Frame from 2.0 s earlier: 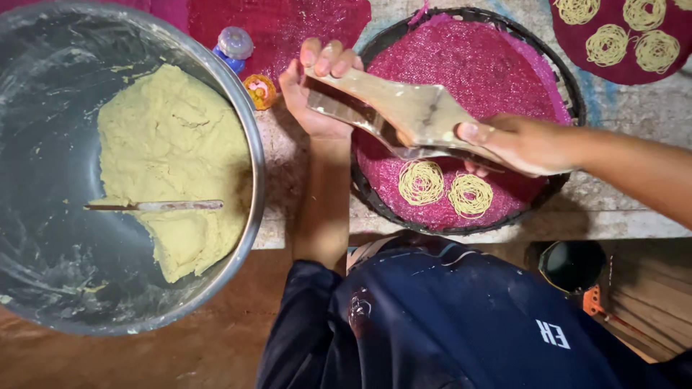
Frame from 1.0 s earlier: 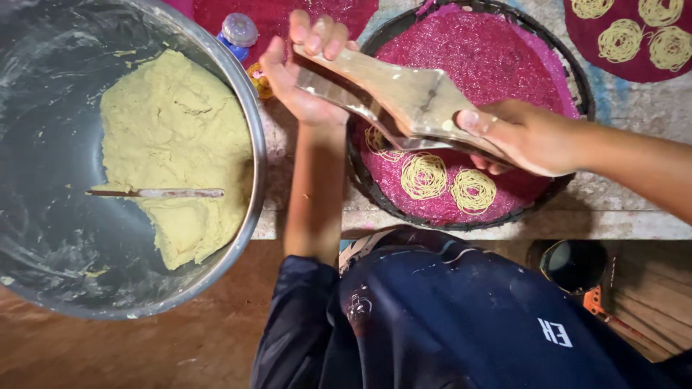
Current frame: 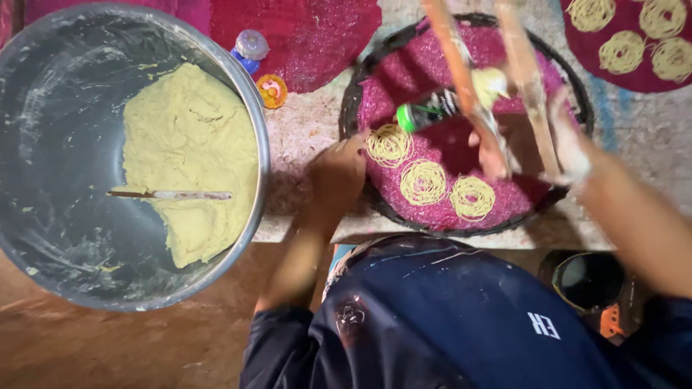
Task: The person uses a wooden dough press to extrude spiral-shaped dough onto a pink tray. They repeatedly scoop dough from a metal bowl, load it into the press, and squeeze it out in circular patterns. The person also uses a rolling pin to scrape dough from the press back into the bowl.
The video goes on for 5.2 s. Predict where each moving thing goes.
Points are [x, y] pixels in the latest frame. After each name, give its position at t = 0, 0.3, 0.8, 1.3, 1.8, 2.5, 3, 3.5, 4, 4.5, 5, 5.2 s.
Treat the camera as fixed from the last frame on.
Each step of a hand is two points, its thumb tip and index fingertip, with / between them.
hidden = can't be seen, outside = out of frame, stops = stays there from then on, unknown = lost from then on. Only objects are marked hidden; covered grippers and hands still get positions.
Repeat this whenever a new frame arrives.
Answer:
wooden dough press: [492, 89] [536, 132] [556, 148] [519, 152] [492, 166] [606, 105] [570, 89] [447, 117] [547, 73] [577, 70] [460, 118] [438, 114]
round black tray with pink cloth: [465, 124] [466, 128] [456, 130] [454, 127] [454, 127] [460, 114] [465, 101] stops
yellow dough spiral: [389, 145] [389, 145] [389, 145] [389, 145] [389, 145] [389, 145] [389, 145] [389, 145] [416, 167] [351, 157] [217, 136] [217, 136]
left hand: [358, 156]/[366, 133] [361, 161]/[364, 129] [362, 156]/[358, 151] [404, 116]/[393, 64] [490, 73]/[498, 28] [364, 72]/[364, 55] [347, 135]/[322, 112] [433, 132]/[432, 105] [423, 194]/[407, 150] [242, 155]/[190, 119] [342, 50]/[371, 59] [335, 56]/[354, 65]
right hand: [570, 93]/[480, 144] [548, 157]/[503, 205] [539, 217]/[533, 238] [533, 237]/[536, 264] [496, 219]/[501, 247] [628, 150]/[532, 162] [636, 131]/[522, 144] [515, 152]/[523, 56] [548, 161]/[534, 128] [610, 156]/[541, 131] [505, 130]/[498, 176] [476, 126]/[491, 163]

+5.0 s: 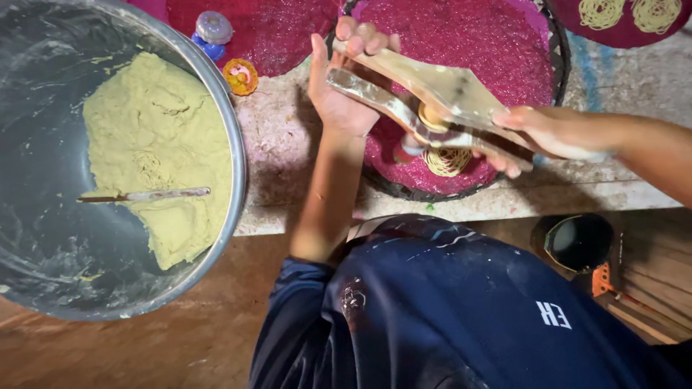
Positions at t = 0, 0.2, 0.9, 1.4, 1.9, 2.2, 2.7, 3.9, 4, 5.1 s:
wooden dough press: [443, 106] [420, 102] [432, 80] [428, 70] [420, 64] [423, 69] [393, 70] [411, 20] [404, 24] outside
left hand: [309, 40]/[342, 48] [303, 47]/[324, 56] [298, 28]/[327, 35] [296, 13]/[330, 17] [373, 117]/[370, 79] [320, 70]/[330, 50] [261, 18]/[297, 37] outside [340, 39]/[348, 31] [424, 380]/[426, 359]
right hand: [491, 116]/[487, 163] [460, 113]/[479, 149] [472, 89]/[502, 130] [475, 77]/[486, 106] [459, 83]/[465, 99] [473, 79]/[476, 120] [433, 61]/[454, 97] [454, 27]/[461, 45] [450, 29]/[460, 47] outside/[467, 357]

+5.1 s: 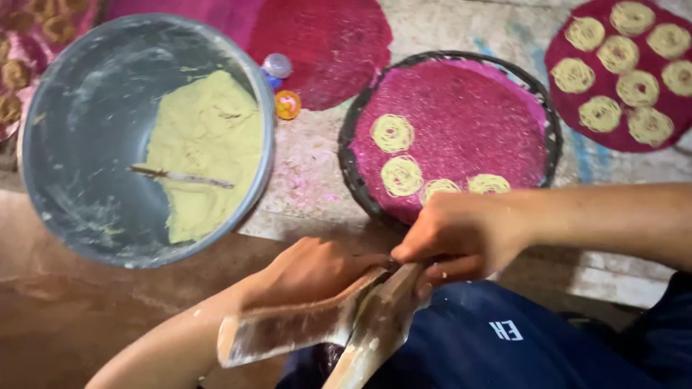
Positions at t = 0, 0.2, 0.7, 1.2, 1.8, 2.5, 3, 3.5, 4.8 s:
wooden dough press: [362, 313] [313, 287] [138, 212] [58, 221] [73, 219] [121, 209] [109, 213] [93, 218] [9, 173]
thin dough knife: [182, 177] [182, 177] [209, 161] [235, 144] [240, 191] [236, 131] [213, 149] [214, 143] [235, 188]
left hand: [385, 287]/[392, 277] [293, 293]/[305, 257] [166, 253]/[165, 224] [90, 228]/[55, 212] [107, 224]/[73, 206] [138, 207]/[92, 178] [124, 212]/[84, 190] [123, 215]/[83, 193] [66, 190]/[28, 168]
right hand: [425, 300]/[422, 269] [413, 289]/[410, 262] [168, 119]/[124, 104] [201, 166]/[196, 155] [219, 199]/[223, 198] [187, 134]/[184, 129] [120, 179]/[111, 179] [131, 168]/[122, 170] [203, 212]/[169, 202]

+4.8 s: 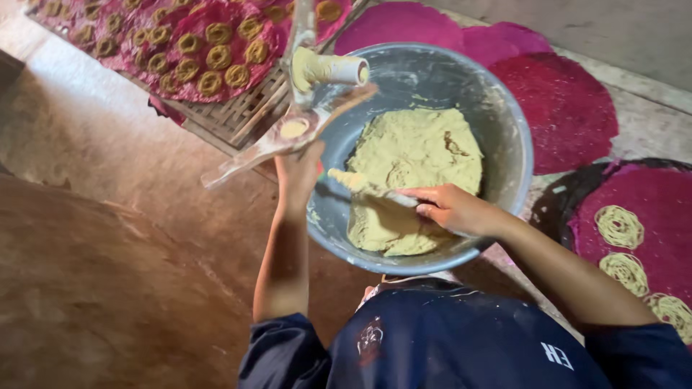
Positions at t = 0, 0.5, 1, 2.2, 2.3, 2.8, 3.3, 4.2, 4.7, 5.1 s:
wooden dough press: [299, 110] [589, 239] [691, 336] outside outside [663, 242] [641, 225] [655, 215] [640, 205] [672, 208]
round black tray with pink cloth: [643, 249] [643, 249] [643, 249] [629, 230] [645, 217] stops
thin dough knife: [389, 194] [351, 198] stops
left hand: [327, 141]/[309, 112] [539, 269]/[541, 237] [654, 373]/[678, 346] [524, 229]/[509, 200] [511, 225]/[497, 204] [606, 138]/[648, 140] [579, 136]/[591, 143] [586, 128]/[605, 135] [565, 191]/[576, 191] [581, 179]/[590, 162]
right hand: [419, 211]/[393, 189] outside outside [685, 348]/outside [678, 343]/[681, 324] outside/[644, 317] [674, 252]/[655, 293] [684, 245]/[675, 283] [675, 238]/[655, 258] outside/[676, 269]

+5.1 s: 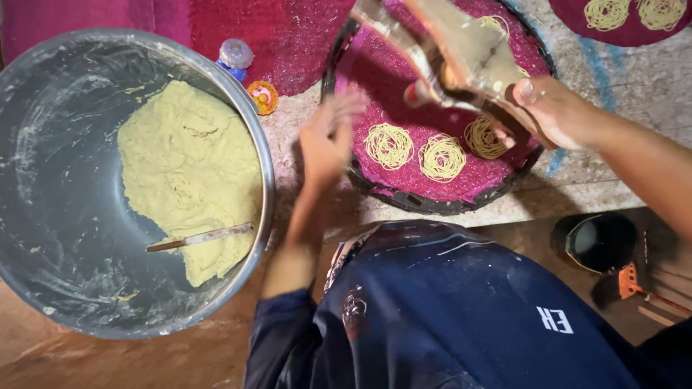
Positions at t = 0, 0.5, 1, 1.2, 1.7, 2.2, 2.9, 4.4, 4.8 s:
wooden dough press: [460, 63] [460, 60] [458, 58] [470, 33] [472, 26] [477, 21] [421, 61] [391, 35] [398, 33]
left hand: [350, 111]/[349, 79] outside/[371, 11] outside/[362, 4] outside outside [411, 82]/[415, 47] [304, 2]/[325, 12] [283, 9]/outside [367, 87]/[361, 53]
right hand: [512, 91]/[495, 122] [501, 69]/[509, 109] [501, 59]/[518, 107] [514, 43]/[528, 86] [516, 37]/[520, 72] [515, 39]/[517, 66] [464, 64]/[472, 97] [431, 42]/[451, 56] [440, 41]/[452, 51]

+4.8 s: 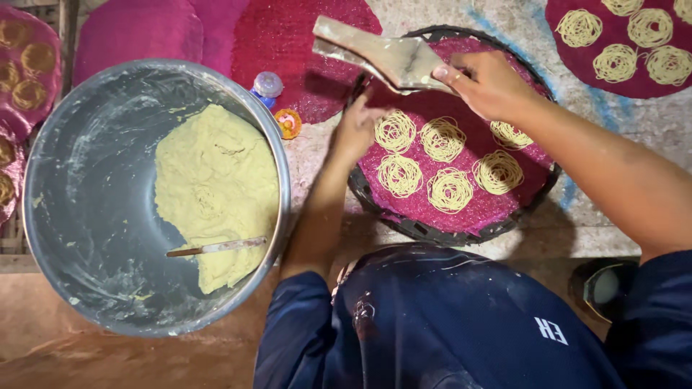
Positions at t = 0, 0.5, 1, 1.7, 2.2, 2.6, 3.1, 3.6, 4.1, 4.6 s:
wooden dough press: [402, 65] [464, 53] [457, 220] outside [112, 341] [60, 355] [74, 313] [32, 338] [30, 329] [85, 314]
thin dough knife: [216, 247] [216, 247] [216, 247] [216, 247] [216, 247] [216, 247] [216, 247] [216, 257] [251, 272] [188, 233]
left hand: [376, 112]/[371, 83] [402, 135]/[392, 84] [422, 233]/[402, 175] [319, 376]/[314, 352] [130, 388]/[144, 374] [142, 338]/[133, 321] [119, 333]/[75, 318] [83, 337]/[32, 334] [74, 330]/[36, 316] [128, 320]/[52, 300]
right hand: [438, 71]/[451, 81] [501, 117]/[490, 111] [566, 195]/[570, 123] [391, 384]/[368, 341] [134, 247]/[102, 268] [53, 365]/outside [133, 277]/[113, 263] [188, 279]/[171, 272] [245, 297]/[225, 290] [146, 280]/[164, 269]

